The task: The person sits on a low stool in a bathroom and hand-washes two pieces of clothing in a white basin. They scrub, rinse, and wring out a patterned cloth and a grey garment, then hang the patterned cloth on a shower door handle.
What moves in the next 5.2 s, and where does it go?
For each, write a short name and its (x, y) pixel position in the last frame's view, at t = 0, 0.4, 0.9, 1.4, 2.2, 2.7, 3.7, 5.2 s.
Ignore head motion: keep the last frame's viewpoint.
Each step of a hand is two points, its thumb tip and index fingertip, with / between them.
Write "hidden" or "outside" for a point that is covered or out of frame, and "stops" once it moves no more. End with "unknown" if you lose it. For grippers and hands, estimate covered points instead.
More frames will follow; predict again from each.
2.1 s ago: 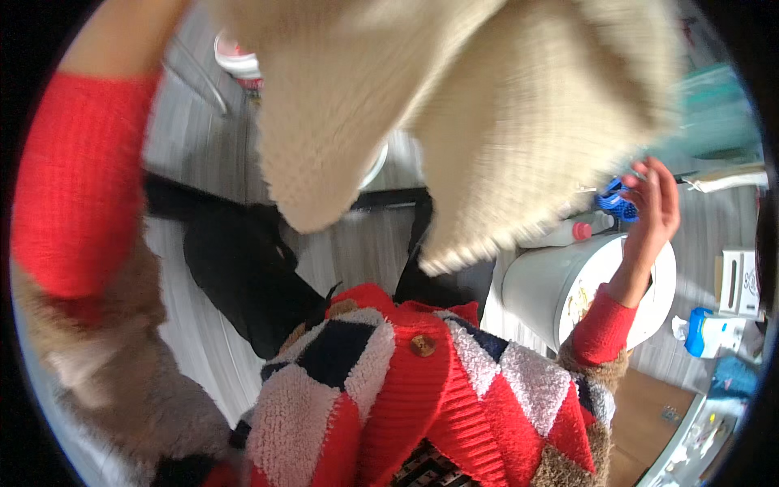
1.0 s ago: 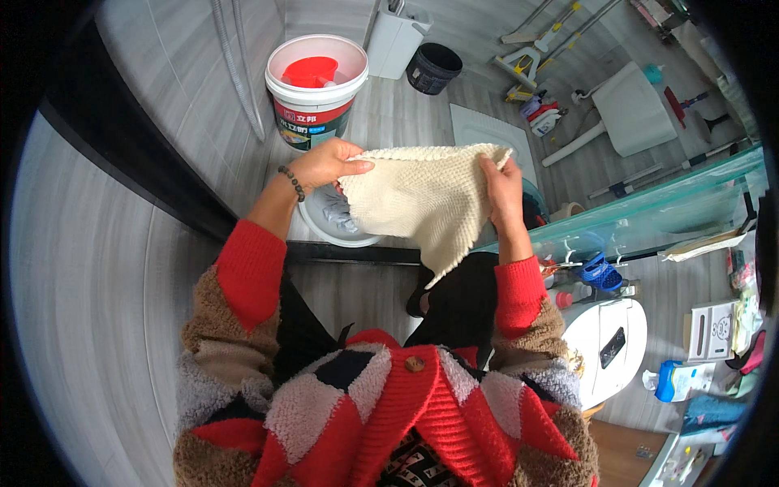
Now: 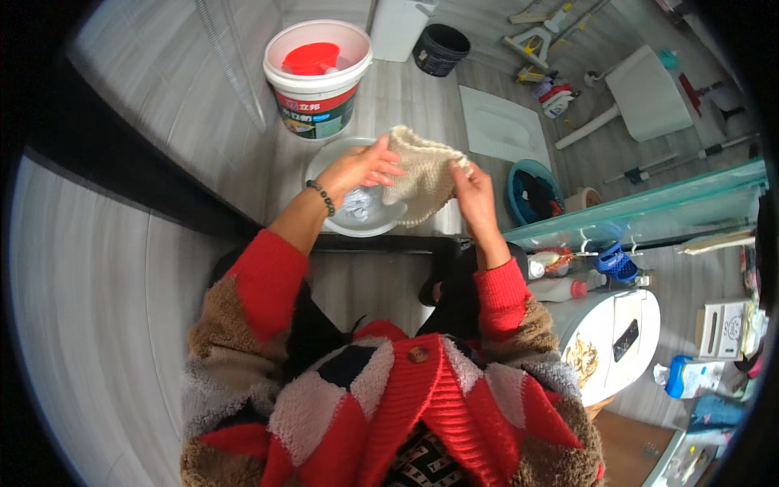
cream knitted cloth: (422, 174) (578, 218) (747, 262) (751, 221) (744, 230) (744, 230) hidden hidden
yellow patterned cloth: (582, 359) (582, 359) (582, 359) (582, 359) (582, 359) (582, 359) (582, 359) (550, 259)
left hand: (388, 139)/(397, 163) (383, 153)/(387, 164) (385, 161)/(385, 169) (378, 169)/(376, 174) (381, 185)/(378, 187) (377, 185)/(375, 187) (366, 164)/(359, 166) (350, 184)/(351, 174)
right hand: (452, 163)/(444, 163) (662, 230)/(652, 206) unknown

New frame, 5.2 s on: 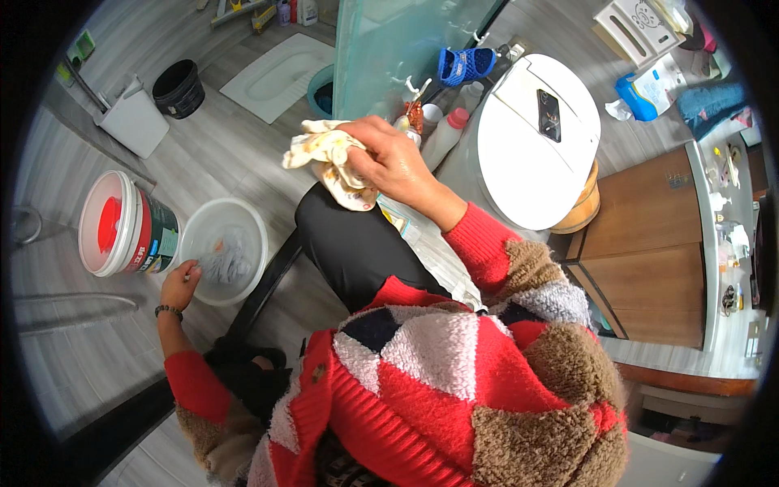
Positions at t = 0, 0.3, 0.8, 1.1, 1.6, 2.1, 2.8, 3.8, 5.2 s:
yellow patterned cloth: (333, 162) (509, 160) (511, 171) (294, 153) (183, 214) (219, 226) (227, 242) (199, 248) (219, 245)
grey garment: (226, 259) (226, 259) (226, 259) (226, 259) (216, 260) (217, 260) (208, 248) stops
left hand: (198, 271)/(194, 262) (191, 279)/(188, 270) (201, 280)/(195, 270) (210, 272)/(204, 268) (217, 272)/(211, 271) (243, 262)/(236, 258) (238, 258)/(235, 258) (206, 253)/(214, 241) (212, 243)/(222, 240)
right hand: (359, 153)/(348, 132) (522, 145)/(524, 139) (518, 158)/(516, 158) (326, 129)/(320, 132) (165, 178)/(175, 184) (233, 237)/(223, 230) (239, 241)/(237, 239) (197, 270)/(199, 262) (202, 229)/(209, 231)

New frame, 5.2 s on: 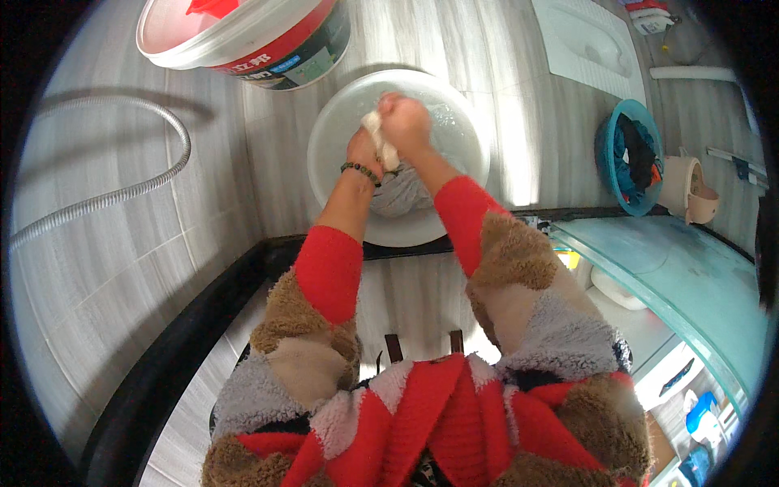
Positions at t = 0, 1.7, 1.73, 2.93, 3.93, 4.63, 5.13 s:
yellow patterned cloth: (381, 139) (395, 127) (396, 129) (394, 127) (393, 127) (367, 138) (376, 130)
left hand: (368, 118)/(380, 121) (383, 156)/(381, 133) (384, 158)/(382, 136) (355, 132)/(353, 129) (369, 113)/(376, 110) (351, 123)/(373, 118) (357, 117)/(362, 118)
right hand: (379, 100)/(383, 109) (398, 150)/(399, 134) (398, 151)/(399, 138) (427, 112)/(436, 116) (407, 105)/(413, 101) (330, 179)/(340, 168) (407, 128)/(414, 115)

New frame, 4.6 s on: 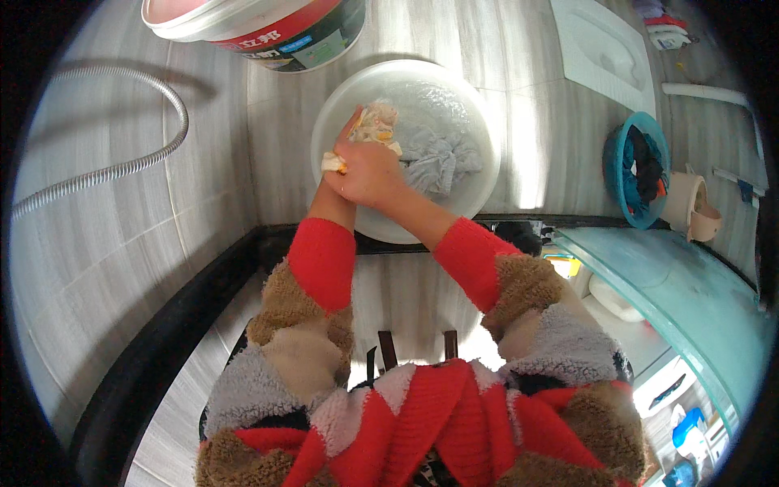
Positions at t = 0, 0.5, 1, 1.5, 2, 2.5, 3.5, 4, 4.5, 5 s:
yellow patterned cloth: (375, 127) (383, 120) (367, 125) (395, 119) (372, 119) (395, 117) (398, 119) (388, 128) (406, 107) (389, 106)
left hand: (358, 110)/(382, 107) (365, 105)/(370, 107) (359, 111)/(384, 110) (367, 105)/(376, 109) (363, 105)/(388, 108) (372, 106)/(376, 107) (380, 96)/(384, 96) (368, 143)/(350, 127) (352, 60)/(357, 38) (263, 59)/(260, 60)
right hand: (333, 167)/(345, 156) (416, 121)/(423, 108) (338, 158)/(348, 154) (425, 104)/(432, 105) (353, 153)/(358, 147) (414, 93)/(426, 99) (414, 83)/(421, 94) (418, 120)/(422, 112) (471, 106)/(465, 114) (495, 102)/(515, 98)

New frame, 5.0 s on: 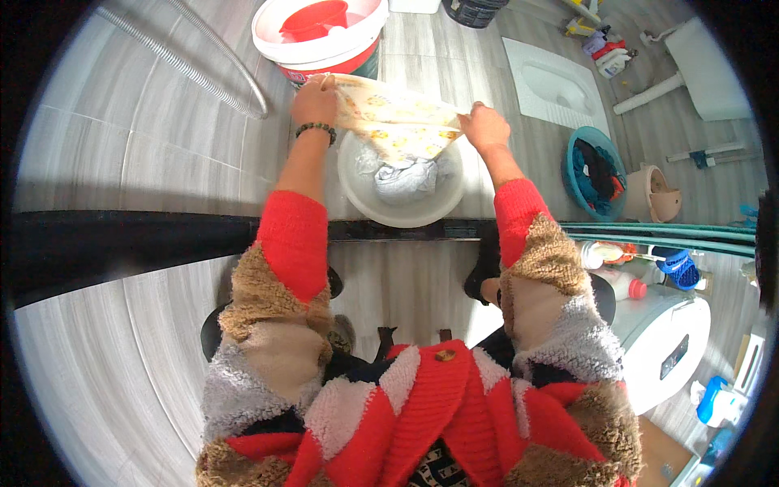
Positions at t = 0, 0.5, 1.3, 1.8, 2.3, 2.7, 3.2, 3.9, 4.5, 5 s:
yellow patterned cloth: (396, 119) (400, 126) (403, 156) (409, 104) (403, 149) (375, 143) (401, 148) (387, 144) (392, 142) (383, 142)
left hand: (330, 80)/(324, 83) (360, 114)/(365, 102) (391, 160)/(388, 151) (343, 88)/(350, 84) (380, 162)/(380, 159) (362, 140)/(381, 148) (382, 131)/(394, 136) (376, 140)/(395, 143) (379, 140)/(378, 142) (370, 136)/(391, 138)
right hand: (459, 118)/(472, 116) (440, 100)/(430, 103) (414, 146)/(420, 145) (461, 71)/(453, 70) (426, 140)/(436, 144) (370, 157)/(373, 154) (405, 117)/(411, 119) (377, 161)/(380, 160) (411, 155)/(416, 139) (360, 162)/(367, 157)

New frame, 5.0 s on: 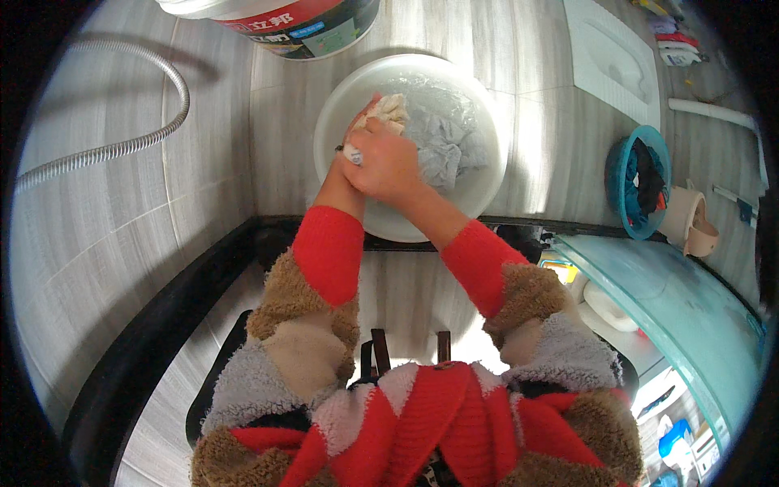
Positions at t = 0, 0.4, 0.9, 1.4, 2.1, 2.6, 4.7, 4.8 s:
yellow patterned cloth: (385, 114) (403, 105) (380, 110) (408, 122) (382, 125) (396, 105) (412, 125) (410, 126)
left hand: (365, 99)/(397, 103) (372, 91)/(383, 96) (373, 97)/(395, 101) (386, 95)/(393, 102) (370, 107)/(393, 106) (374, 108)/(372, 97) (400, 128)/(386, 107) (397, 124)/(385, 108)
right hand: (348, 151)/(359, 141) (430, 89)/(437, 90) (380, 125)/(381, 118) (412, 76)/(418, 84) (344, 157)/(351, 145) (413, 105)/(431, 96) (416, 127)/(425, 117) (421, 121)/(430, 114)

